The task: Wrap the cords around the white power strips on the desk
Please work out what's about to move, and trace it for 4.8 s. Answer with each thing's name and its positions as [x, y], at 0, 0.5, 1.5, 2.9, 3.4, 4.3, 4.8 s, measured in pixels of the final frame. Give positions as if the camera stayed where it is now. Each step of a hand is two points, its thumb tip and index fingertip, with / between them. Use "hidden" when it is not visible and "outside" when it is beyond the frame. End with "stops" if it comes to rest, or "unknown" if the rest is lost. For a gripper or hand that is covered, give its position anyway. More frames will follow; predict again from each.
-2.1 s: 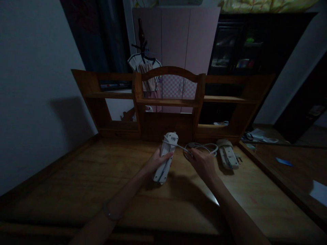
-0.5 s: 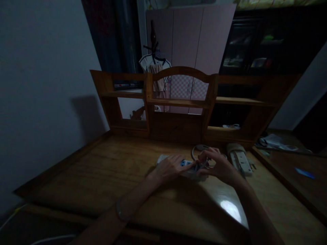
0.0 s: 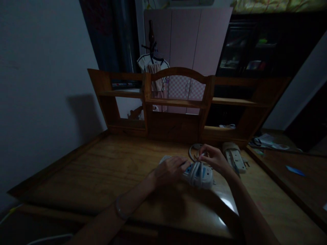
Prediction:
white power strip with cord: [187, 171] [168, 153] [170, 151] [187, 178] [173, 149] [166, 152] [180, 160]
left hand: [185, 175]/[192, 165] [172, 145]/[168, 140] [171, 155]/[170, 142] [190, 186]/[192, 174] [178, 154]/[173, 145] [172, 146]/[168, 140] [184, 163]/[181, 156]
right hand: [198, 157]/[201, 156] [192, 153]/[191, 154] [184, 163]/[183, 165] [189, 153]/[195, 161] [190, 154]/[190, 158] [187, 159]/[188, 160] [188, 165]/[190, 170]

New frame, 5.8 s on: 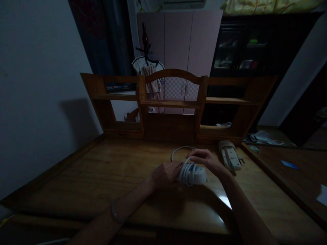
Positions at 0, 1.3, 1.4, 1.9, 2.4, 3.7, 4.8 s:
white power strip with cord: [183, 173] [178, 164] [178, 164] [178, 164] [175, 163] [172, 162] [179, 165]
left hand: [185, 186]/[186, 169] [184, 177]/[181, 153] [185, 176]/[181, 153] [183, 174]/[180, 153] [182, 171]/[178, 152] unknown

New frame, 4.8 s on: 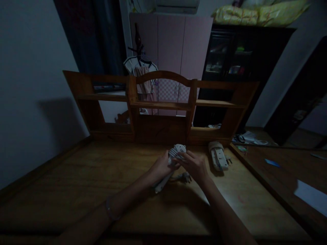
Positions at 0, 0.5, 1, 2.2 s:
white power strip with cord: [169, 168] [150, 183] [151, 202] [171, 166]
left hand: [179, 166]/[174, 156] [164, 185]/[163, 169] [172, 200]/[168, 192] [186, 173]/[176, 157]
right hand: [178, 160]/[179, 155] [171, 170]/[174, 161] [170, 176]/[172, 167] [182, 160]/[181, 163]

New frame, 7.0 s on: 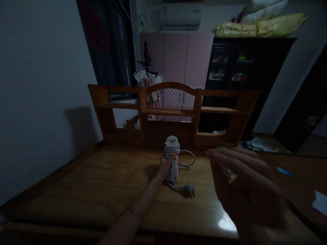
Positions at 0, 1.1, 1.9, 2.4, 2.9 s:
white power strip with cord: [172, 160] [178, 162] [182, 163] [183, 162] [187, 160]
left hand: [175, 153]/[176, 155] [182, 158]/[180, 156] [190, 166]/[184, 155] [188, 168]/[184, 157] [192, 171]/[186, 156]
right hand: [207, 152]/[206, 146] [186, 161]/[184, 160] [186, 159]/[188, 162] [181, 158]/[186, 156] [185, 156]/[188, 155]

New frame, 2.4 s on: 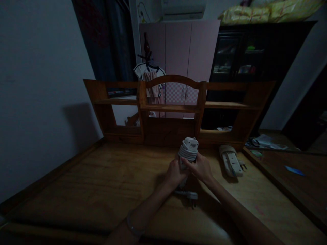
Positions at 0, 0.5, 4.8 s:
white power strip with cord: [186, 162] [190, 160] [172, 155]
left hand: [191, 169]/[186, 157] [196, 173]/[189, 156] [177, 153]/[173, 151]

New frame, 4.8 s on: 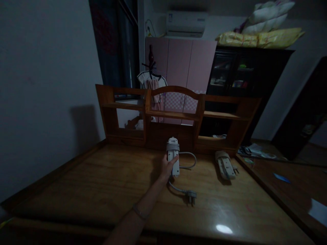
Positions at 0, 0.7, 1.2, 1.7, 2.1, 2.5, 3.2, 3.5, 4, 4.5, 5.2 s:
white power strip with cord: [173, 157] [172, 156] [168, 153] [169, 151] [179, 156] [184, 161] [173, 156] [177, 155] [186, 164] [198, 175] [193, 164]
left hand: [178, 156]/[174, 154] [178, 156]/[174, 154] [172, 151]/[169, 150] [172, 149]/[171, 148] [180, 156]/[181, 155] [186, 163]/[186, 160] [178, 156]/[170, 148] [181, 160]/[172, 147] [182, 170]/[187, 155] [192, 175]/[198, 171] [197, 173]/[192, 156]

